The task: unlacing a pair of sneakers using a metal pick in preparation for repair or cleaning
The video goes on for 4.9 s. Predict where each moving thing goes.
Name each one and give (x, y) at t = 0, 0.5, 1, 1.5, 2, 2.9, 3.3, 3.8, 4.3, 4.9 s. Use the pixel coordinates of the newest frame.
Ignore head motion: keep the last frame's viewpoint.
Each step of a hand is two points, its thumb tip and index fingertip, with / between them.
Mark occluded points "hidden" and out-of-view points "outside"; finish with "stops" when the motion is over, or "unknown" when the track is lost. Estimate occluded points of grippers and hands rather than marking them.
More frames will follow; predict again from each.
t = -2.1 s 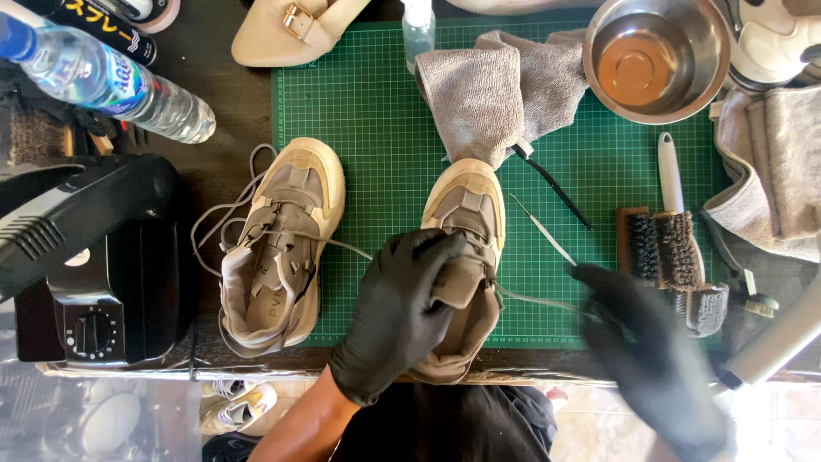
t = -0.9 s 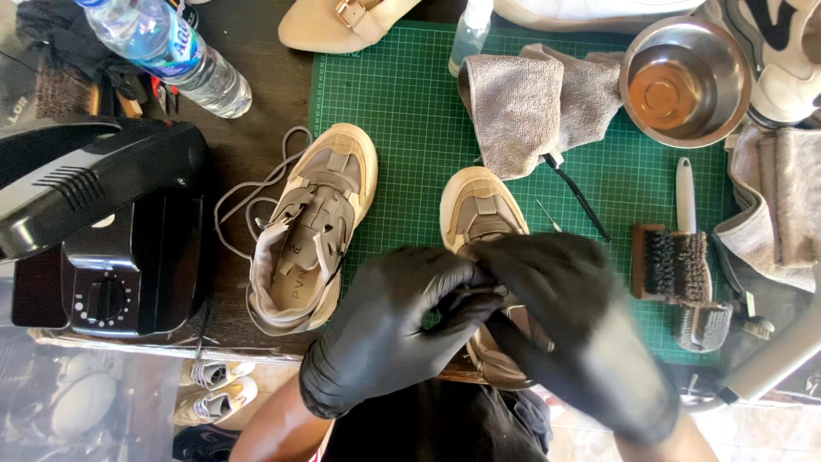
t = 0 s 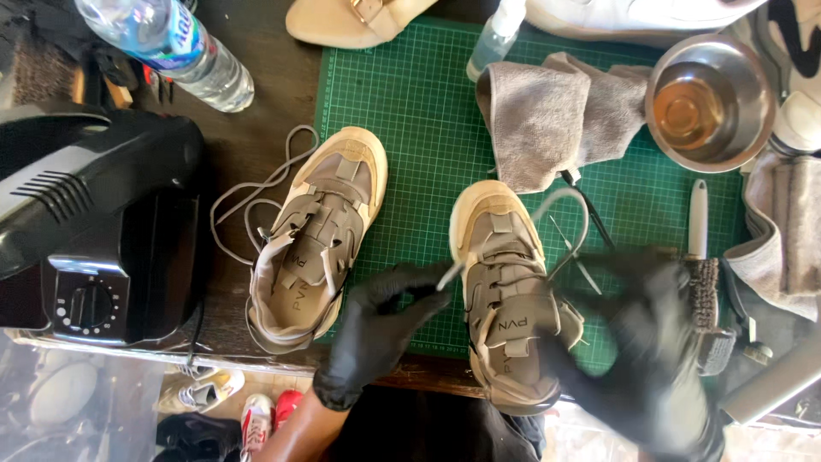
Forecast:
grey shoelace: (526, 257) (505, 259) (500, 262) (491, 275) (475, 286) stops
left hand: (449, 302)/(453, 271) (513, 299)/(498, 220) (500, 307)/(478, 248) (478, 296)/(479, 288) (463, 299)/(469, 286) (466, 306)/(468, 296) (463, 302)/(471, 295) (462, 294)/(468, 295) (468, 313)/(470, 295) (464, 303)/(468, 300)
right hand: (542, 315)/(560, 280) (524, 303)/(506, 284) (519, 276)/(504, 268) (504, 272)/(496, 274) (485, 276)/(488, 281) (484, 280)/(489, 283) (483, 287)/(481, 289) (478, 280)/(472, 276) (475, 287)/(475, 279) (479, 289)/(480, 279)

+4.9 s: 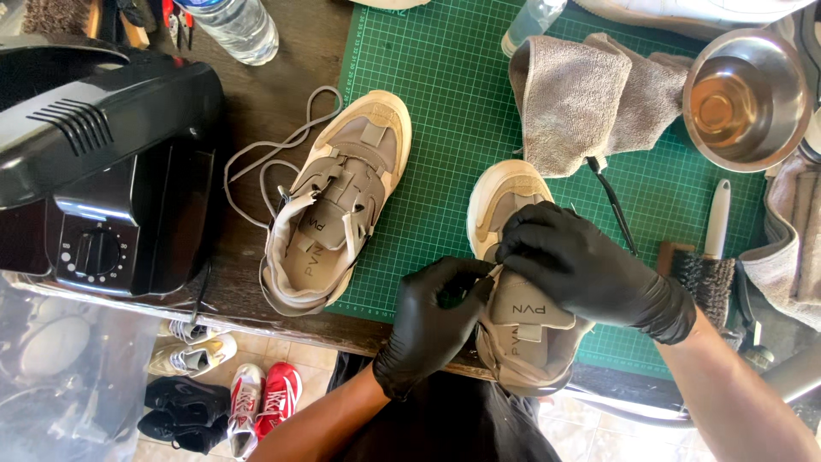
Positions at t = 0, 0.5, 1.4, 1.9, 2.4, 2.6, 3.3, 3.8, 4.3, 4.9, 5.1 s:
grey and cream sneaker: (523, 277) (521, 280) (524, 288) (538, 299) (537, 282) (533, 277) (538, 276) (532, 279) (539, 285) (564, 278) (567, 272)
grey shoelace: (495, 269) (489, 268) (452, 330) (527, 264) (507, 276) (525, 253) (525, 262) (495, 294) (583, 282) stops
left hand: (487, 280)/(491, 277) (483, 293)/(480, 290) (373, 345)/(384, 360) (524, 321)/(502, 242) (508, 328)/(491, 271) (510, 328)/(507, 266) (508, 317)/(481, 309) (477, 334)/(465, 314) (546, 314)/(575, 253) (575, 321)/(583, 261) (559, 337)/(587, 249)
right hand: (505, 267)/(506, 258) (501, 275)/(501, 265) (500, 273)/(498, 265) (569, 307)/(576, 253) (554, 323)/(573, 298) (548, 316)/(566, 243) (569, 289)/(583, 267) (546, 325)/(581, 287) (599, 295)/(582, 292) (599, 288)/(601, 294) (603, 286)/(604, 297)

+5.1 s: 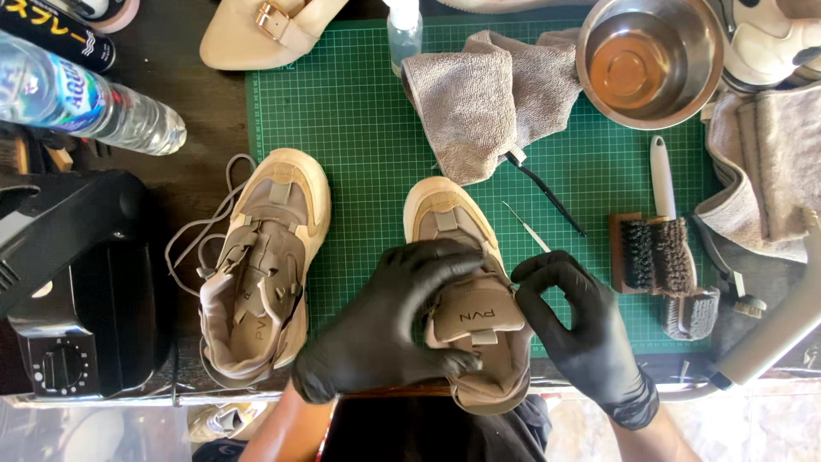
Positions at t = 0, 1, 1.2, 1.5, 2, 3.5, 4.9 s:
grey and cream sneaker: (467, 293) (415, 323) (404, 314) (405, 307) (454, 321) (465, 302) (465, 302)
grey shoelace: (508, 282) (430, 314) (428, 320) (412, 326) (379, 358) (441, 362) (489, 309)
left hand: (473, 360)/(484, 264) (420, 355)/(415, 323) (428, 358)/(410, 323) (407, 362)/(391, 327) (309, 400)/(308, 389) (572, 458)/(627, 451) (444, 350)/(439, 319)
right hand: (522, 291)/(526, 302) (472, 345)/(462, 332) (478, 333)/(464, 326) (477, 329)/(468, 327) (506, 344)/(520, 293) outside (545, 307)/(548, 299)

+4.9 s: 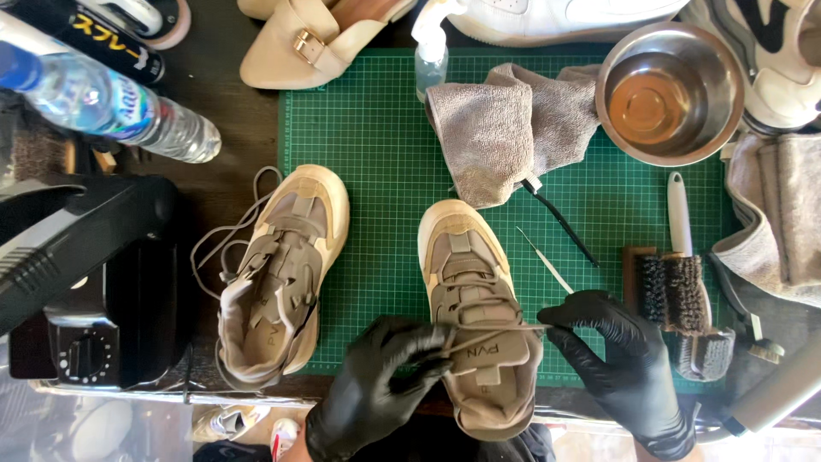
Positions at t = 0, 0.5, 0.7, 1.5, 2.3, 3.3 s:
grey and cream sneaker: (477, 317) (477, 303) (472, 310) (433, 289) (433, 289) (433, 281)
grey shoelace: (494, 327) (505, 328) (507, 336) (506, 315) (487, 302) (477, 286)
left hand: (447, 363)/(445, 333) (475, 390)/(441, 285) (437, 364)/(455, 296) (523, 441)/(499, 403) (462, 378)/(471, 364) (450, 340)/(448, 328)
right hand: (549, 330)/(553, 322) (564, 350)/(555, 328) (564, 363)/(555, 343) (518, 366)/(516, 354) (503, 365)/(508, 352) (464, 323)/(472, 315)

